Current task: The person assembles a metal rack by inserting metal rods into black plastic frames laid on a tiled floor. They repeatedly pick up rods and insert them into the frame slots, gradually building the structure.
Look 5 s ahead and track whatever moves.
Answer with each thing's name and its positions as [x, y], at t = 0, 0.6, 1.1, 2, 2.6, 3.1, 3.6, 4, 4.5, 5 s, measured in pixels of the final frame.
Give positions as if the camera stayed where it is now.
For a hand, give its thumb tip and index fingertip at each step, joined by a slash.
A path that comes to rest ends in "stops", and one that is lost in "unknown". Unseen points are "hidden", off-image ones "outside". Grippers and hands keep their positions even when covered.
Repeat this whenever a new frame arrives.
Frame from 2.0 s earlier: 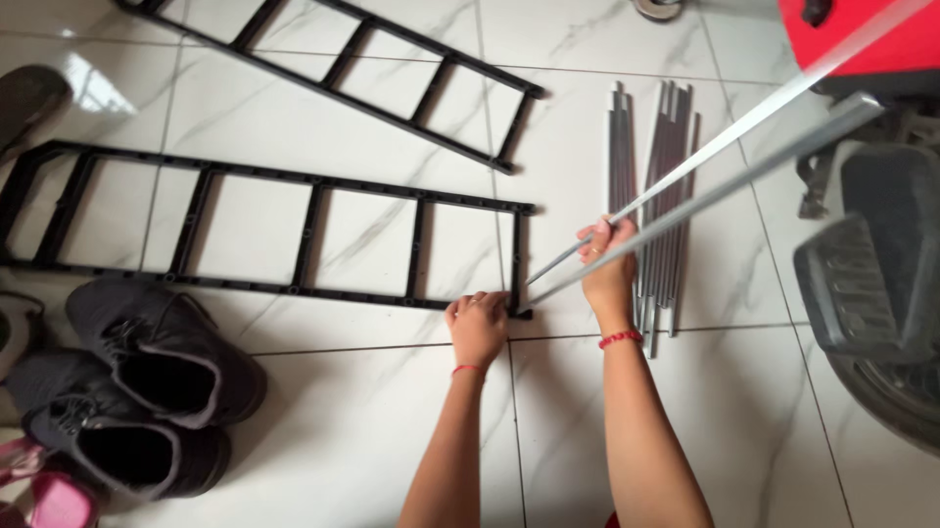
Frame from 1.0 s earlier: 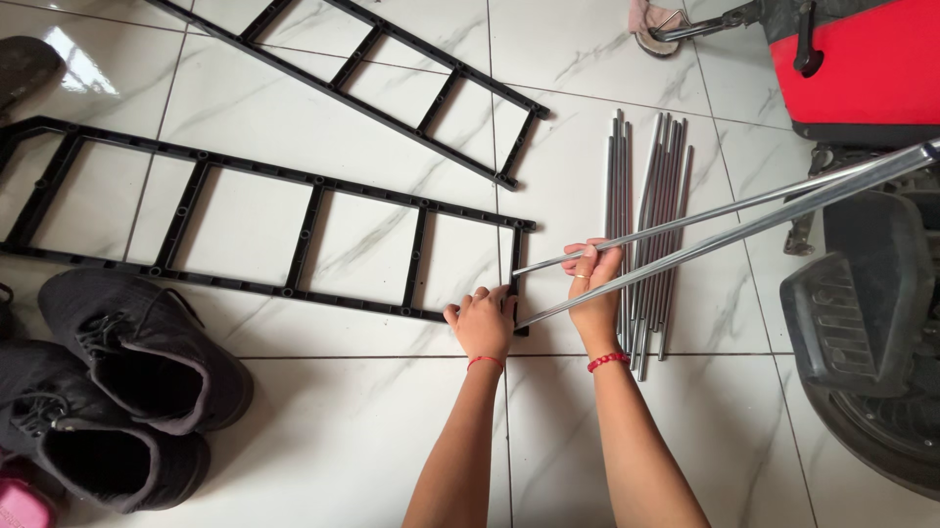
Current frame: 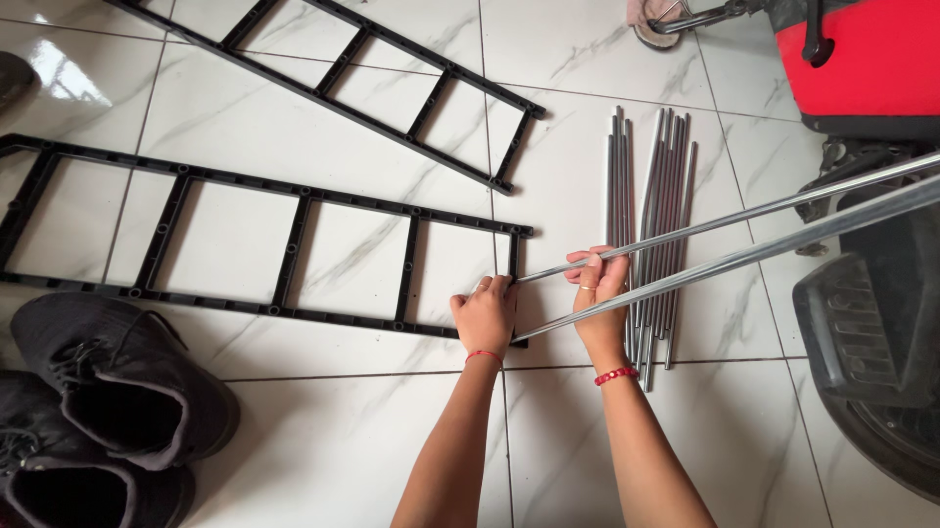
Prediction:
silver metal rod: [727, 220] [725, 216] [731, 170] [717, 134] [712, 140] [718, 123] [716, 135] [704, 125] [708, 123] [714, 168]
right hand: [593, 256]/[591, 253] [584, 257]/[584, 251] [563, 252]/[570, 247] [579, 206]/[565, 246] [560, 214]/[571, 252] [586, 202]/[584, 208] [630, 174]/[610, 220] [592, 181]/[598, 225] [593, 180]/[606, 217] [630, 229]/[588, 221]

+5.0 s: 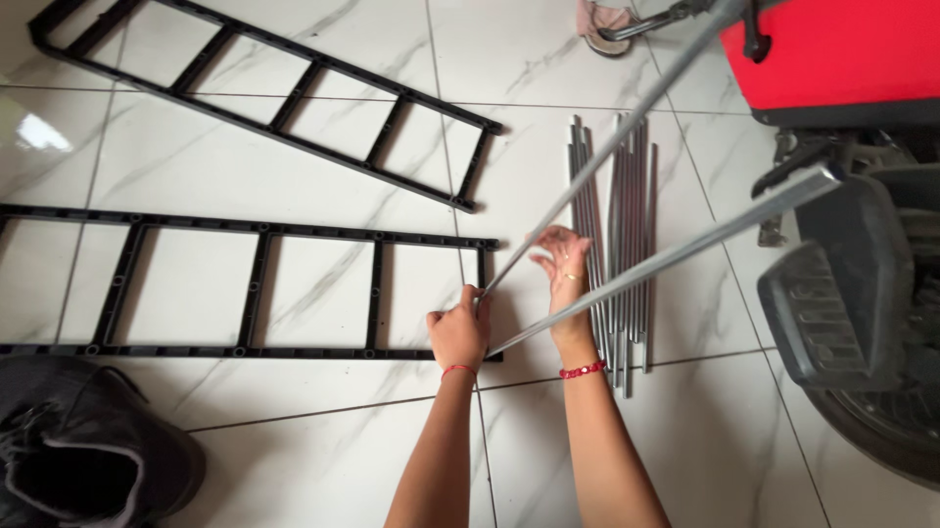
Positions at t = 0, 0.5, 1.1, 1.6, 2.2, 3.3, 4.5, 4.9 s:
silver metal rod: hidden hidden [568, 257] [562, 220] [640, 126] [651, 120] [621, 117] [549, 137]
left hand: [486, 299]/[480, 299] [487, 304]/[481, 306] [489, 313]/[483, 307] [494, 315]/[486, 313] [495, 316]/[487, 315] [493, 313]/[487, 309] [494, 254]/[489, 252] [494, 256]/[489, 250]
right hand: [587, 238]/[547, 233] [572, 291]/[574, 287] [563, 294]/[574, 292] [561, 258]/[556, 258] [570, 221]/[579, 207] [532, 216]/[537, 208] [552, 140]/[537, 182] [505, 143]/[517, 190]

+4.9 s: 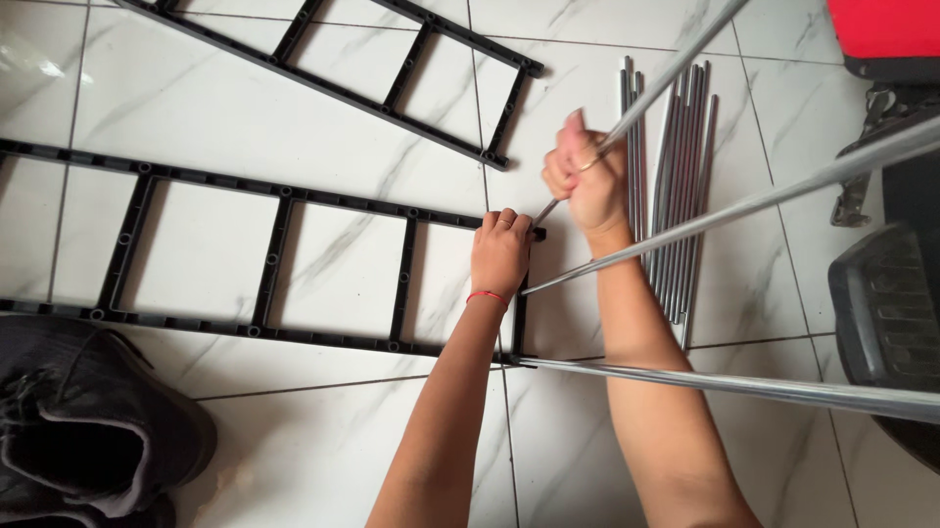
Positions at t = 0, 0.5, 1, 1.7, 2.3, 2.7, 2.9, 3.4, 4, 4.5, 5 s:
black plastic ladder-shaped frame: [242, 257] [242, 257] [242, 257] [242, 257] [242, 257] [242, 257] [242, 257] [242, 257] [242, 257] [224, 234] [251, 227]
silver metal rod: [637, 111] [694, 120] [686, 106] [689, 102] [719, 83] [763, 67] [776, 63] [720, 75] stops
left hand: [531, 237]/[527, 229] [528, 237]/[527, 228] [529, 236]/[526, 228] [528, 238]/[524, 232] [527, 239]/[522, 232] [528, 241]/[523, 233] [529, 241]/[525, 232] [521, 255]/[532, 225] [426, 363]/[423, 332] [446, 331]/[436, 314] [428, 302]/[433, 289]
right hand: [581, 115]/[585, 175] [631, 129]/[619, 148] [613, 123]/[602, 187] [600, 132]/[601, 191] [605, 138]/[590, 192] [593, 146]/[598, 201] [591, 149]/[600, 201] [617, 196]/[612, 176] [547, 338]/[538, 318] [540, 332]/[547, 318] [573, 301]/[574, 294]

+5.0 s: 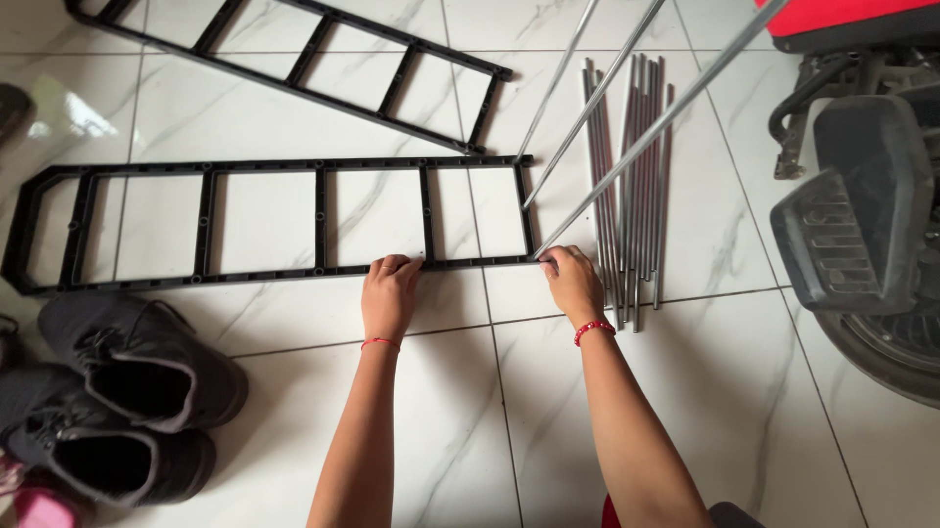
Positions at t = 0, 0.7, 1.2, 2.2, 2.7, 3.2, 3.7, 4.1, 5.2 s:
black plastic ladder-shaped frame: [276, 223] [303, 214] stops
silver metal rod: hidden hidden [589, 196] [714, 129] [638, 122] [615, 113] [522, 81] [510, 62] [524, 59]
left hand: [417, 270]/[420, 259] [438, 251]/[442, 241] [439, 252]/[445, 239] [441, 281]/[433, 252] [427, 285]/[431, 252] [426, 287]/[430, 252] [458, 254]/[451, 242] [456, 246]/[454, 243] [459, 242]/[451, 239]
right hand: [545, 264]/[545, 259] [579, 249]/[593, 249] [580, 243]/[585, 246] [538, 242]/[539, 239] [492, 212]/[493, 208] [482, 215]/[484, 210] [457, 222]/[458, 217] [442, 183]/[445, 185] [448, 153]/[474, 189]

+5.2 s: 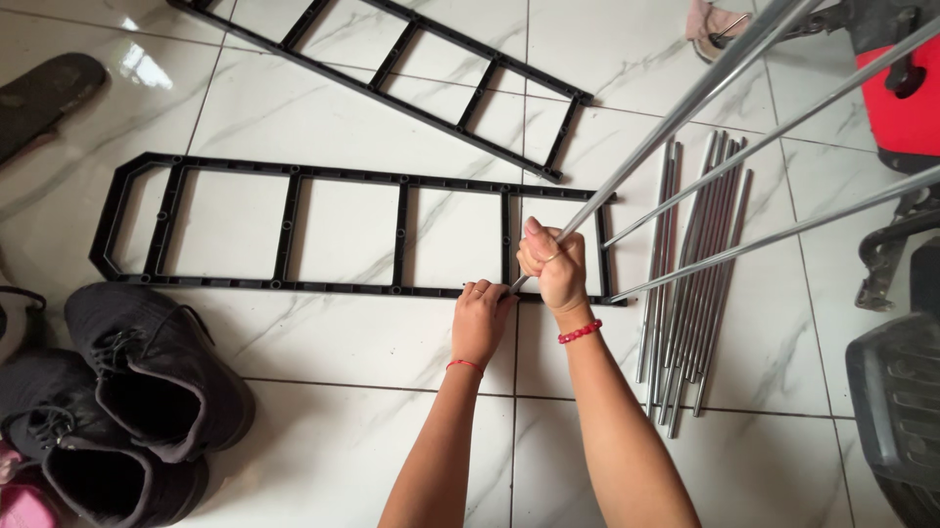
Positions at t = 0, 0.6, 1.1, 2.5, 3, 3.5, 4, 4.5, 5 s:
silver metal rod: [651, 145] [667, 155] [673, 150] [637, 198] stops
silver metal rod: hidden hidden hidden [652, 248] [652, 248] [652, 248] [649, 253] [661, 265] [794, 222]
left hand: [513, 297]/[506, 293] [508, 299]/[506, 292] [513, 298]/[506, 292] [502, 296]/[499, 295] [499, 309]/[502, 297] [570, 351]/[575, 343] [609, 379]/[613, 370] [630, 380]/[629, 376] [642, 378]/[645, 368]
right hand: [534, 220]/[552, 261] [555, 221]/[539, 264] [537, 230]/[547, 271] [627, 334]/[631, 329] [630, 336]/[635, 330] [630, 341]/[641, 334] [623, 339]/[634, 336] [634, 334]/[646, 328] [670, 333]/[688, 328]

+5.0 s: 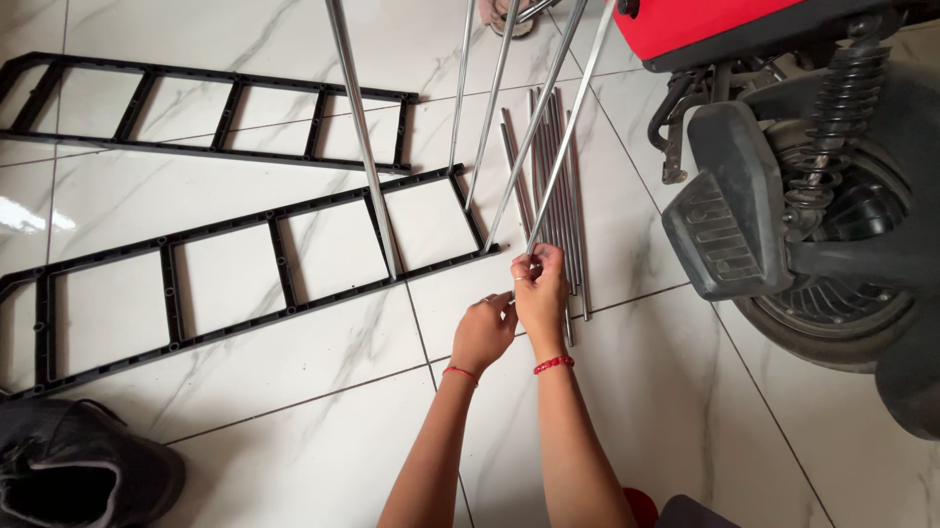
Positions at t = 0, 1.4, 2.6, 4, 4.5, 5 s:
silver metal rod: [567, 139] [483, 114] [478, 119] [467, 124] [470, 129] [448, 103]
left hand: [512, 308]/[515, 299] [409, 291]/[413, 287] [375, 293]/[379, 287] [378, 238]/[378, 236] stops
right hand: [518, 262]/[531, 253] [427, 210]/[433, 208] [390, 210]/[395, 205] [385, 206]/[389, 205] [387, 209]/[391, 207] [380, 209]/[383, 207]

